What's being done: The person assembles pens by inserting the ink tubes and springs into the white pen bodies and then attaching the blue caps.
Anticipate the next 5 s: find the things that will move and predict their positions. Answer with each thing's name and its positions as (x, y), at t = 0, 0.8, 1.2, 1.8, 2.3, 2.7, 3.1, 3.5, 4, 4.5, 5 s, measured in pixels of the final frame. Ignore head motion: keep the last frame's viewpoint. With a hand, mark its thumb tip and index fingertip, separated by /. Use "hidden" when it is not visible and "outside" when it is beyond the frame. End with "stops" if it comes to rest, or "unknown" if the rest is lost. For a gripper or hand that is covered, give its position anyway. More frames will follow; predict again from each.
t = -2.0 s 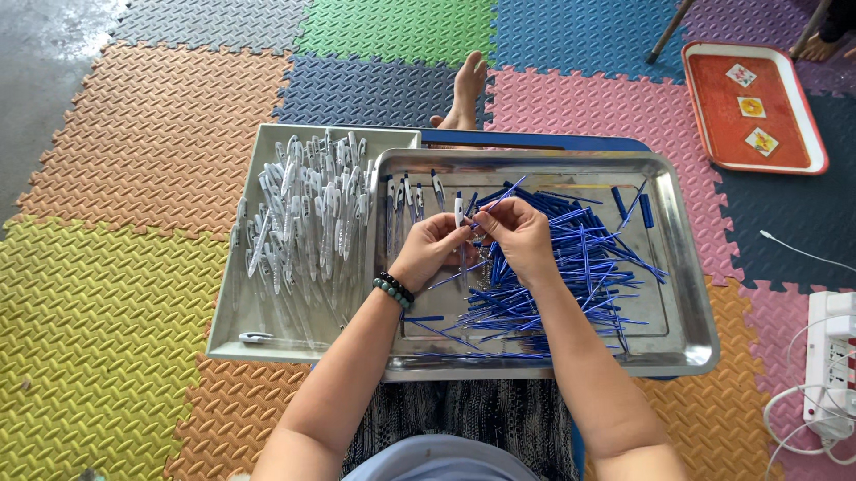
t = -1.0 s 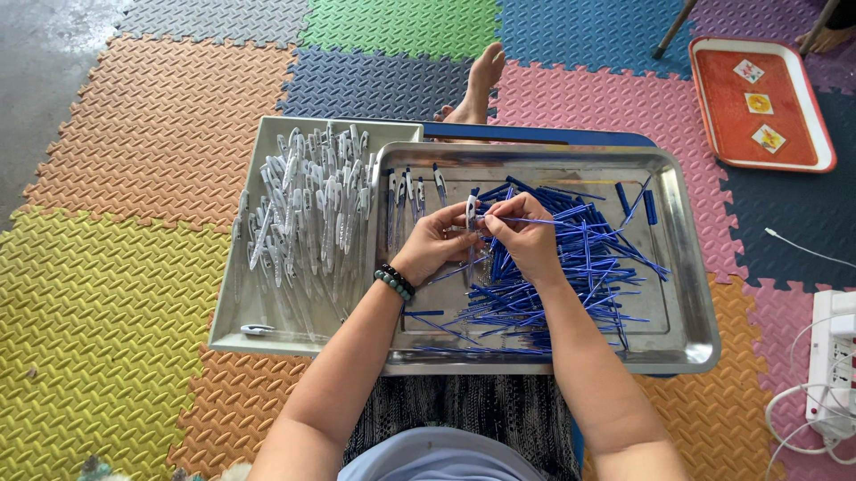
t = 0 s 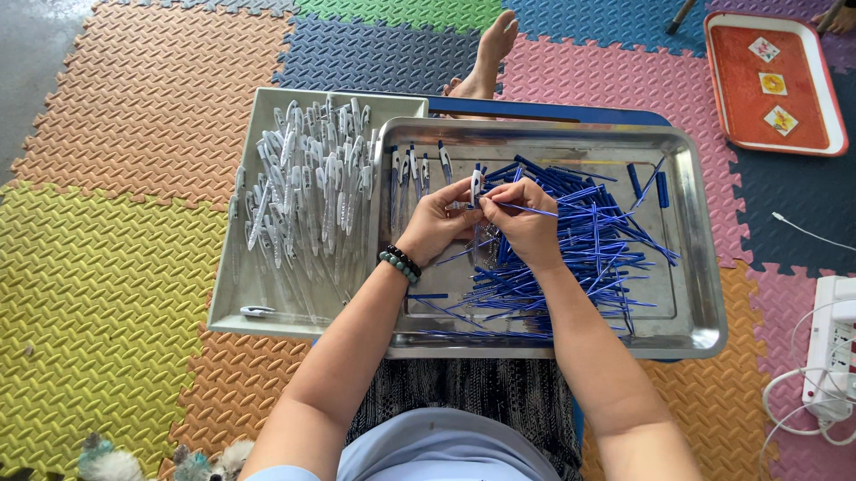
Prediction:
white and clear pen body: (475, 214) (472, 209) (473, 206) (476, 209) (477, 210) (477, 211) (476, 210) (487, 228) stops
blue ink tube: (519, 207) (589, 158) (524, 202) (520, 209) (521, 207) (520, 209) (526, 207) (550, 200) stops
left hand: (486, 213)/(478, 176) (478, 206)/(472, 171) (478, 205)/(475, 173) (485, 209)/(480, 176) (484, 212)/(478, 178) (486, 213)/(479, 178) (485, 212)/(478, 179) (490, 234)/(497, 205) (491, 240)/(501, 212) stops
right hand: (482, 199)/(498, 201) (542, 136)/(561, 143) (484, 190)/(502, 194) (482, 197)/(498, 201) (482, 196)/(498, 201) (482, 197)/(498, 202) (487, 196)/(504, 203) (512, 180)/(508, 185) (508, 182)/(511, 200) (511, 184)/(510, 197) (516, 183)/(503, 187)

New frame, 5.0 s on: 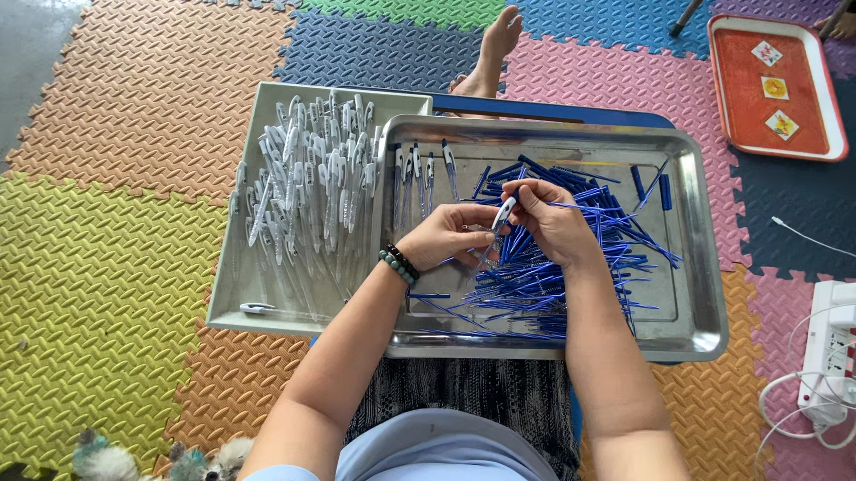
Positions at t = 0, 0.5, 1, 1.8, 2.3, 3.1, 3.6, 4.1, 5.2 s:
white and clear pen body: (495, 232) (494, 232) (494, 233) (493, 235) (493, 233) (494, 233) (493, 232) (494, 230) (459, 218)
left hand: (496, 240)/(507, 212) (495, 241)/(507, 213) (494, 241)/(506, 214) (494, 244)/(506, 217) (493, 243)/(505, 216) (494, 244)/(506, 217) (493, 243)/(505, 216) (492, 242)/(504, 216) (468, 211)/(484, 207)

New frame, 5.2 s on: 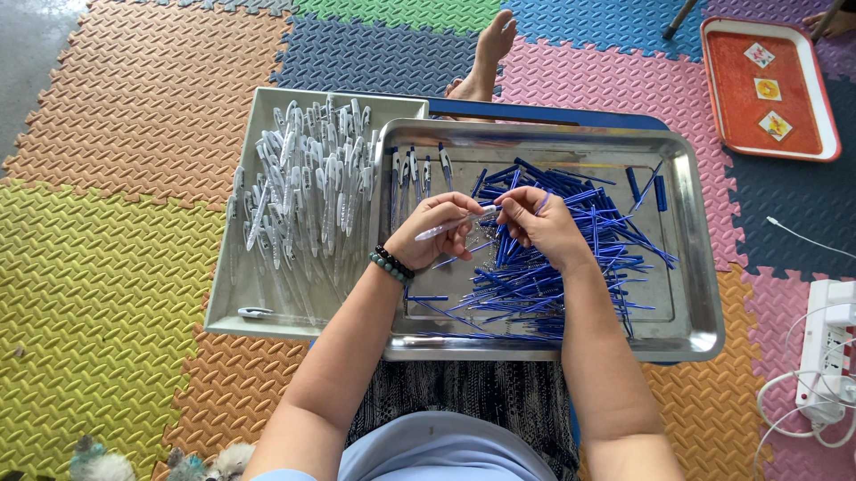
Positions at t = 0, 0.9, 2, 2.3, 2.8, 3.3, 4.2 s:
white and clear pen body: (448, 179) (448, 179) (448, 179) (452, 189) (455, 181) (481, 201) (483, 211)
blue ink tube: (542, 204) (537, 193) (538, 187) (546, 163) (554, 190) (537, 203) (525, 218)
left hand: (464, 214)/(480, 210) (486, 223)/(485, 220) (368, 169)/(360, 146) (457, 184)/(441, 173) (455, 188)/(454, 179) (483, 203)/(486, 179) (489, 209)/(488, 181)
right hand: (506, 196)/(500, 200) (529, 181)/(524, 188) (532, 198)/(532, 183) (542, 178)/(546, 186) (525, 184)/(534, 183) (498, 197)/(513, 195) (490, 200)/(506, 208)

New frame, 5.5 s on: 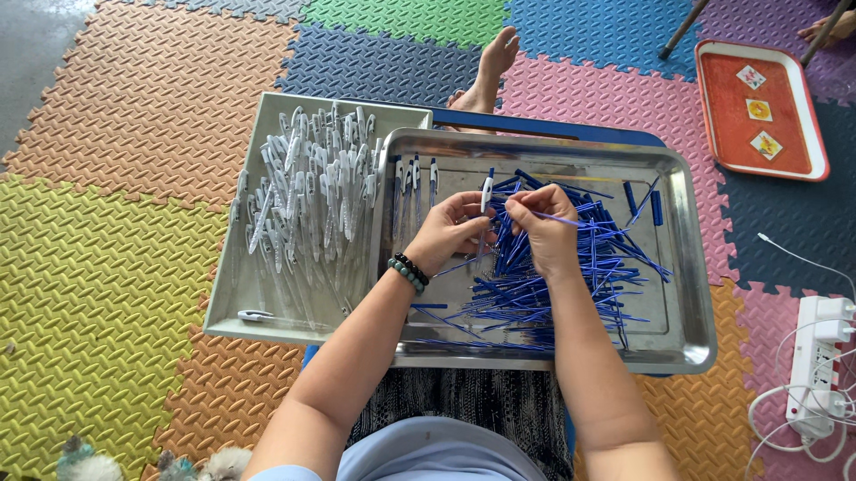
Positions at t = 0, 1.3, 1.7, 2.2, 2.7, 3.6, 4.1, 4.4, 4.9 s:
white and clear pen body: (483, 219) (496, 246) (495, 243) (495, 244) (495, 243) (494, 243) (492, 247) (478, 244) (467, 239)
blue ink tube: (546, 215) (557, 201) (558, 201) (562, 208) (566, 208) (565, 210) (582, 206) (577, 208) (555, 219)
left hand: (488, 221)/(488, 196) (503, 254)/(502, 240) (501, 253)/(500, 240) (501, 252)/(500, 240) (501, 253)/(499, 241) (501, 253)/(501, 241) (499, 253)/(501, 230) (489, 236)/(500, 209) (478, 231)/(495, 226)
right hand: (505, 201)/(523, 203) (521, 196)/(526, 209) (523, 199)/(515, 202) (522, 197)/(521, 207) (532, 195)/(521, 191) (526, 198)/(521, 192) (548, 188)/(541, 182) (535, 195)/(539, 181) (510, 204)/(508, 199)

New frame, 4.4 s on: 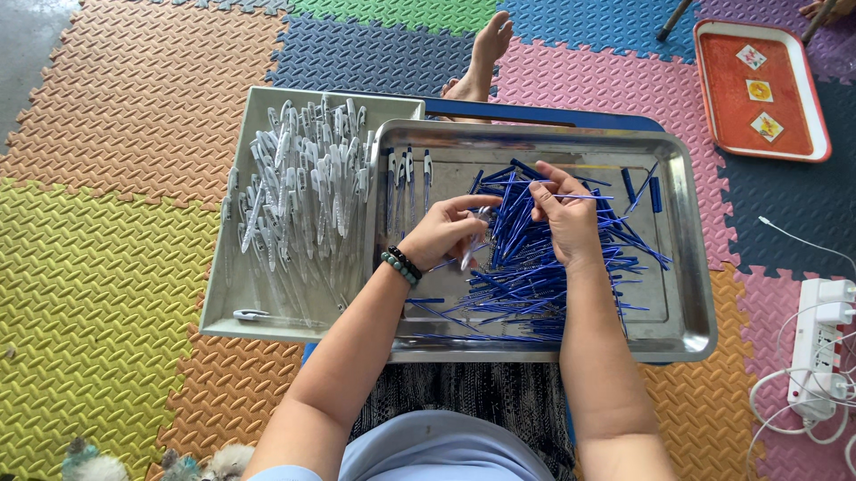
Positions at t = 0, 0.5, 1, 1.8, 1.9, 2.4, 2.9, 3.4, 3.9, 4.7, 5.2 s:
white and clear pen body: (475, 237) (463, 231) (465, 230) (366, 166) (349, 178) hidden hidden hidden hidden hidden hidden
white and clear pen body: (428, 188) (428, 188) (428, 188) (428, 188) (428, 188) (428, 188) (433, 187) (479, 204) (481, 206) (483, 205) (488, 224)
blue ink tube: (575, 196) (553, 208) (580, 203) (531, 178) (530, 176) (537, 164) (562, 170) (529, 196) (528, 199) (524, 205) (552, 194)
left hand: (486, 228)/(496, 200) (474, 223)/(492, 217) (480, 219)/(491, 218) (385, 170)/(373, 153) (372, 178)/(358, 161) (394, 169)/(381, 156) (435, 193)/(432, 189) (486, 203)/(484, 181) (488, 204)/(484, 184) (489, 205)/(483, 184) (494, 226)/(497, 205)
right hand: (532, 184)/(536, 170) (507, 195)/(504, 190) (538, 175)/(534, 173) (522, 188)/(528, 176) (524, 187)/(530, 176) (523, 185)/(529, 177) (526, 180)/(530, 182) (492, 193)/(503, 190) (488, 192)/(501, 194) (489, 192)/(501, 196) (511, 179)/(509, 184)

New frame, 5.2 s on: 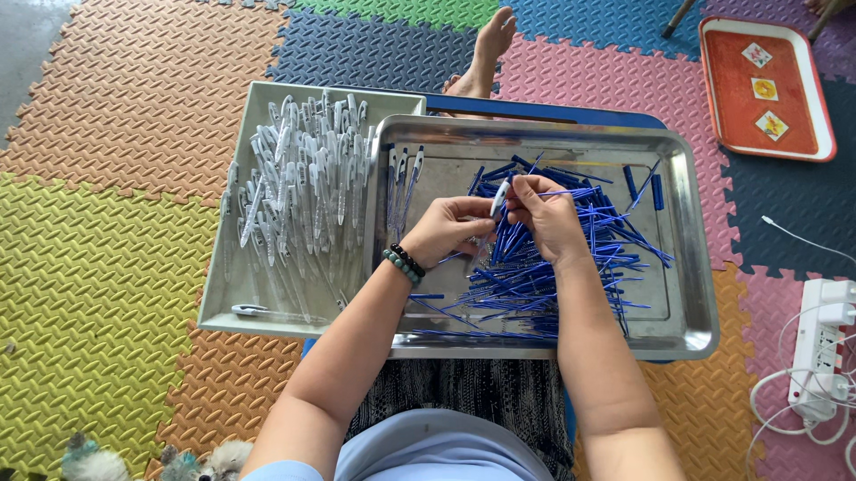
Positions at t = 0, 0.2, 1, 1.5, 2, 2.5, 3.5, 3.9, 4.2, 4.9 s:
white and clear pen body: (488, 222) (492, 231) (492, 231) (492, 235) (494, 235) (492, 237) (456, 215) (458, 221) (474, 228) (397, 179)
blue ink tube: (554, 192) (556, 192) (554, 190) (564, 192) (564, 197) (565, 197) (529, 214) (561, 204) (539, 213) (543, 196)
left hand: (494, 224)/(498, 203) (498, 235)/(504, 213) (498, 238)/(506, 215) (497, 240)/(507, 218) (498, 241)/(506, 219) (498, 241)/(507, 222) (468, 205)/(480, 204) (472, 206)/(484, 203) (493, 217)/(495, 216) (416, 188)/(402, 151)
right hand: (512, 177)/(510, 182) (516, 179)/(516, 191) (522, 182)/(513, 191) (531, 179)/(515, 180) (524, 184)/(520, 191) (526, 181)/(517, 181) (495, 216)/(492, 198) (540, 182)/(535, 176) (517, 187)/(514, 185) (540, 182)/(532, 169)

